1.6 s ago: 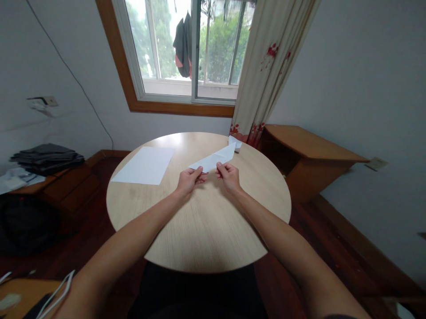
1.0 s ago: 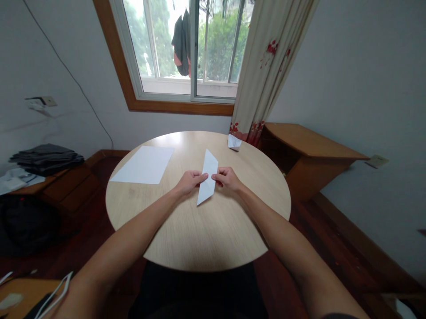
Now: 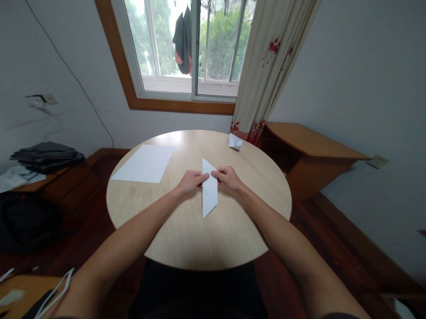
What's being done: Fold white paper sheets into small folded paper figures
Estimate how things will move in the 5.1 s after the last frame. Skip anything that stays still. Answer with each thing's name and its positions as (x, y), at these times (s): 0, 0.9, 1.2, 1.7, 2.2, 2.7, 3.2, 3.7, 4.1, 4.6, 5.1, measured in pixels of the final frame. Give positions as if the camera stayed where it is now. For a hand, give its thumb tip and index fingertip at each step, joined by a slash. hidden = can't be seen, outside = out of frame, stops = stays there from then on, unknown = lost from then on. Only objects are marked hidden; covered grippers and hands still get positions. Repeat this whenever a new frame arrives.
white folded paper boat: (210, 188) (211, 198) (208, 193) (207, 175) (207, 175) (207, 176) (207, 178) (206, 184) (206, 180) stops
left hand: (211, 175)/(209, 181) (207, 169)/(206, 175) (198, 161)/(202, 169) (206, 168)/(208, 169) (207, 168)/(205, 163) (204, 175)/(206, 166) (203, 176)/(206, 169) (200, 169)/(200, 178) (202, 174)/(206, 174) stops
right hand: (211, 172)/(216, 180) (209, 181)/(216, 186) (210, 179)/(212, 187) (212, 169)/(211, 173) (209, 171)/(206, 170) (210, 175)/(208, 170) (211, 177)/(207, 173) (210, 183)/(205, 179) (211, 177)/(206, 174) stops

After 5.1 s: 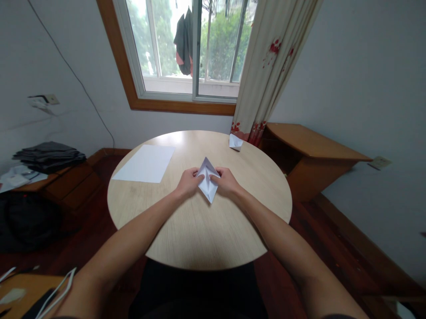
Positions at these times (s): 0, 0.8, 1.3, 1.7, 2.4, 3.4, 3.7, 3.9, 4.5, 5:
white folded paper boat: (208, 179) (208, 178) (210, 176) (205, 172) (209, 165) (252, 147) (248, 146) stops
left hand: (204, 177)/(206, 174) (208, 177)/(208, 175) (207, 177)/(208, 175) (202, 175)/(202, 170) (201, 170)/(198, 166) (208, 173)/(207, 176) (208, 174)/(208, 178) (209, 175)/(208, 178) (209, 176)/(209, 180) (175, 169)/(168, 161)
right hand: (210, 177)/(208, 177) (208, 179)/(208, 176) (213, 176)/(210, 174) (212, 167)/(212, 165) (218, 170)/(217, 171) (256, 152)/(256, 148) (255, 151)/(254, 150) (252, 150)/(251, 149) (250, 152)/(250, 148) (230, 161)/(229, 158)

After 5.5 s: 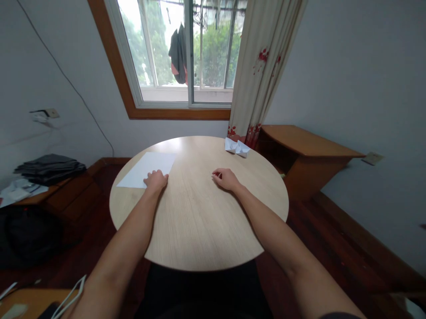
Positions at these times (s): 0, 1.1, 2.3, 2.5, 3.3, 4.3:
white paper sheet: (148, 169) (148, 169) (149, 169) (149, 169) (188, 162) (209, 164)
left hand: (167, 174)/(161, 174) (166, 173)/(160, 173) (164, 173)/(159, 173) (161, 172)/(156, 170) (190, 169)/(187, 164) (192, 179)/(182, 169)
right hand: (213, 177)/(212, 175) (213, 179)/(212, 179) (213, 179)/(212, 180) (213, 179)/(213, 180) (210, 165)/(208, 165) (231, 163)/(229, 160)

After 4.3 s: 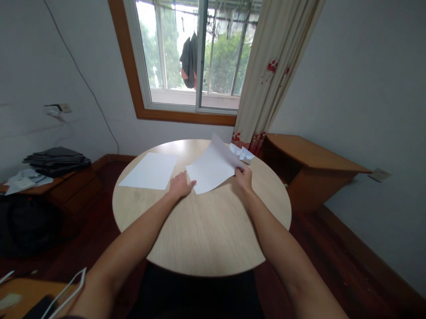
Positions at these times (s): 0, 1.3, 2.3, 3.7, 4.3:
white paper sheet: (214, 167) (210, 174) (216, 188) stops
left hand: (195, 182)/(186, 171) (190, 173)/(191, 174) (207, 182)/(207, 174) (203, 171)/(199, 161) (203, 170)/(198, 160)
right hand: (235, 169)/(233, 165) (221, 176)/(218, 169) (219, 174)/(220, 171) (226, 164)/(225, 166) (233, 161)/(233, 168)

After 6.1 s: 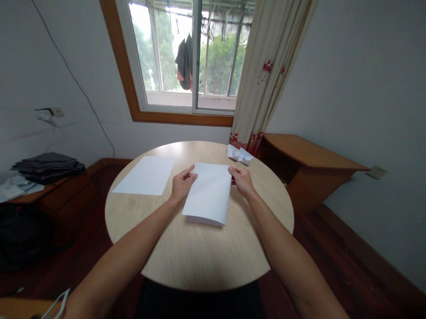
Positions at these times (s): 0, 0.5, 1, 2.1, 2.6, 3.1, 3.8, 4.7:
white paper sheet: (209, 192) (209, 192) (209, 190) (210, 189) (211, 190) (214, 183) (213, 182) (210, 177)

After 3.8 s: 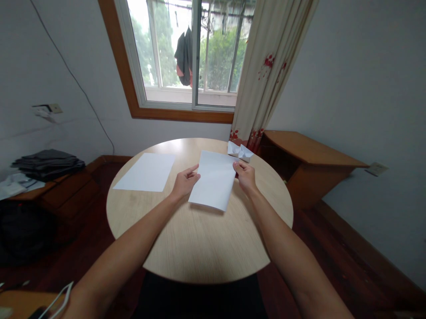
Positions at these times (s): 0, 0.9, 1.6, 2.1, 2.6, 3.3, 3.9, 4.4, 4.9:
white paper sheet: (214, 179) (210, 174) (209, 172) (208, 171) (209, 168) (216, 161) (214, 159) (213, 156) (211, 155)
left hand: (202, 175)/(199, 165) (197, 171)/(193, 162) (196, 170)/(191, 162) (193, 168)/(189, 161) (194, 169)/(190, 161) (199, 174)/(196, 164) (197, 172)/(193, 163) (196, 170)/(191, 163) (194, 169)/(189, 161)
right hand: (233, 162)/(232, 167) (227, 165)/(225, 172) (223, 169)/(223, 177) (223, 171)/(221, 178) (223, 171)/(222, 178) (229, 165)/(228, 173) (225, 167)/(222, 175) (223, 170)/(222, 179) (222, 171)/(221, 181)

